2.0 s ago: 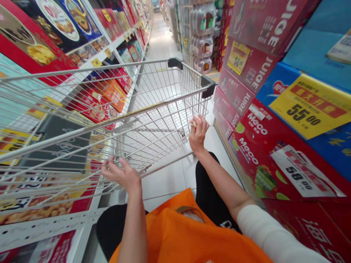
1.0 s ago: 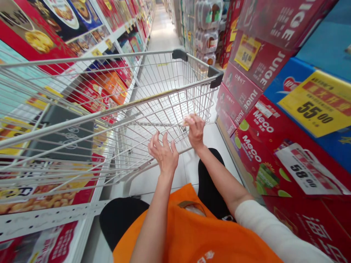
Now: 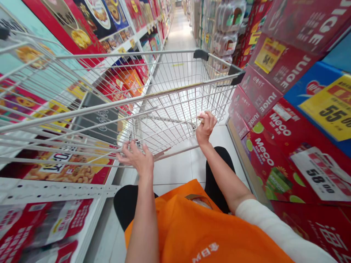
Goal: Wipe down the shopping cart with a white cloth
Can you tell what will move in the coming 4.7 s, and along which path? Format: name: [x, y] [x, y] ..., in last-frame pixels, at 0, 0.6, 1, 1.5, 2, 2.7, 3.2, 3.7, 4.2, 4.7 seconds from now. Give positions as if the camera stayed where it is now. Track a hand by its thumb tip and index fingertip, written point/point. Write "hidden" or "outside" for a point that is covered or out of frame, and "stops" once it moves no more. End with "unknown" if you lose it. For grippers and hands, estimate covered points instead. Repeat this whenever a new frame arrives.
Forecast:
metal wire shopping cart: [155, 111] [150, 115] [148, 113] [145, 112] [139, 115] [138, 114] [137, 115] [130, 118] [134, 119] [140, 116]
small white cloth: [201, 119] [188, 124] [186, 124] [136, 148] [164, 135] [176, 132] [174, 137] [134, 154] [144, 151] [147, 150]
left hand: [145, 145]/[136, 141] [154, 151]/[140, 142] [115, 164]/[97, 163] [118, 161]/[112, 156] [117, 164]/[114, 156] [115, 164]/[114, 156] [116, 165]/[113, 157] [113, 171]/[112, 161] [130, 156]/[127, 152] [137, 154]/[129, 151]
right hand: [200, 121]/[195, 118] [189, 128]/[184, 125] [189, 126]/[189, 122] [148, 150]/[141, 147] [169, 142]/[163, 143] [175, 137]/[175, 131] [173, 141]/[169, 135] [134, 166]/[127, 163] [149, 161]/[145, 158] [149, 159]/[145, 157]

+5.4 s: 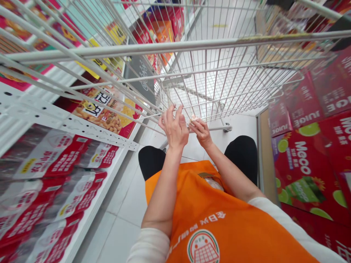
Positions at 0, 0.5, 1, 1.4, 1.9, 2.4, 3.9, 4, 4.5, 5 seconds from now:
metal wire shopping cart: [186, 73] [190, 70] [189, 68] [190, 67] [189, 68] [191, 70] [199, 73] [199, 71] stops
small white cloth: [194, 122] [192, 121] [193, 120] [199, 119] [200, 119] [207, 118] [224, 110] [230, 100] [236, 98] [244, 96]
left hand: [182, 114]/[182, 104] [179, 115]/[182, 107] [179, 115]/[181, 107] [180, 115]/[180, 107] [181, 115]/[180, 107] [205, 108]/[202, 100] [203, 108]/[201, 101] [202, 108]/[200, 101] [200, 108]/[199, 101] [200, 109]/[197, 101]
right hand: [191, 127]/[188, 124] [191, 126]/[186, 124] [193, 126]/[188, 124] [198, 122]/[193, 121] [201, 121]/[195, 121] [208, 120]/[203, 118] [226, 112]/[219, 110] [229, 107]/[223, 105] [234, 105]/[229, 103] [245, 103]/[238, 101]

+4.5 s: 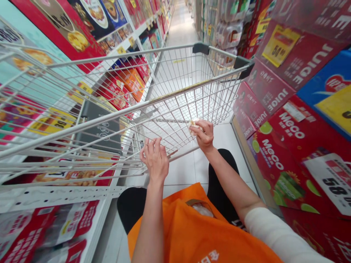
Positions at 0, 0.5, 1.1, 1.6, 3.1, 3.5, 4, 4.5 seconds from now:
metal wire shopping cart: [151, 117] [152, 115] [153, 116] [153, 115] [157, 113] [157, 112] stops
small white cloth: [193, 126] [200, 121] [204, 125] [211, 124] [228, 117] [233, 114] [225, 120] [213, 126]
right hand: [194, 131]/[189, 131] [203, 127]/[197, 127] [207, 127]/[201, 129] [212, 125]/[206, 126] [230, 115]/[224, 116] [236, 114]/[230, 114] [227, 124]/[225, 116] [220, 128]/[214, 122]

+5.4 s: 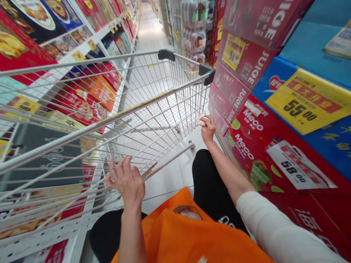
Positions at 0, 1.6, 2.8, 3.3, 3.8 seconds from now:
metal wire shopping cart: [123, 128] [117, 134] [118, 133] [117, 132] [110, 136]
small white cloth: [202, 120] [174, 152] [198, 124] [188, 132] [185, 133]
left hand: [132, 167]/[130, 156] [133, 168]/[132, 157] [133, 168]/[133, 157] [138, 164]/[135, 154] [109, 196]/[86, 194]
right hand: [204, 123]/[198, 121] [178, 153]/[171, 152] [198, 128]/[197, 121] [188, 134]/[186, 129] [186, 135]/[183, 130]

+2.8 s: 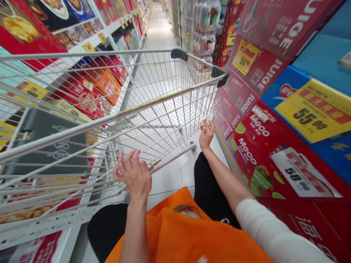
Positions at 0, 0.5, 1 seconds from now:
metal wire shopping cart: [128, 125] [128, 124] [121, 127]
small white cloth: [204, 124] [194, 132] [191, 132]
left hand: [141, 161]/[140, 150] [145, 158]/[142, 147] [116, 186]/[93, 182]
right hand: [204, 128]/[203, 122] [194, 133]/[192, 129] [191, 135]/[189, 130]

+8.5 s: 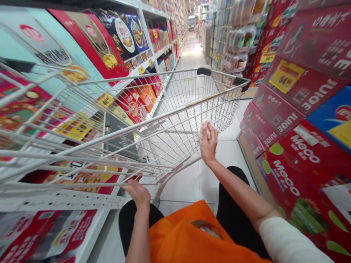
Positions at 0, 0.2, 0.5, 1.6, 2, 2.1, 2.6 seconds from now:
metal wire shopping cart: [156, 131] [157, 136] [156, 135] [105, 164] [113, 153] [114, 145] [90, 156]
small white cloth: [204, 131] [168, 137] [155, 163] [31, 159] [79, 143] [84, 134] [64, 132]
left hand: [130, 181]/[128, 175] [131, 182]/[134, 178] [133, 184]/[137, 178] outside/[59, 162] [19, 191]/[94, 151] [45, 182]/[107, 143] [26, 227]/[58, 169]
right hand: [203, 132]/[203, 127] [172, 146]/[165, 142] [159, 170]/[150, 170] [54, 165]/[34, 166] [93, 148]/[78, 148] [103, 141]/[87, 140] [98, 150]/[57, 159]

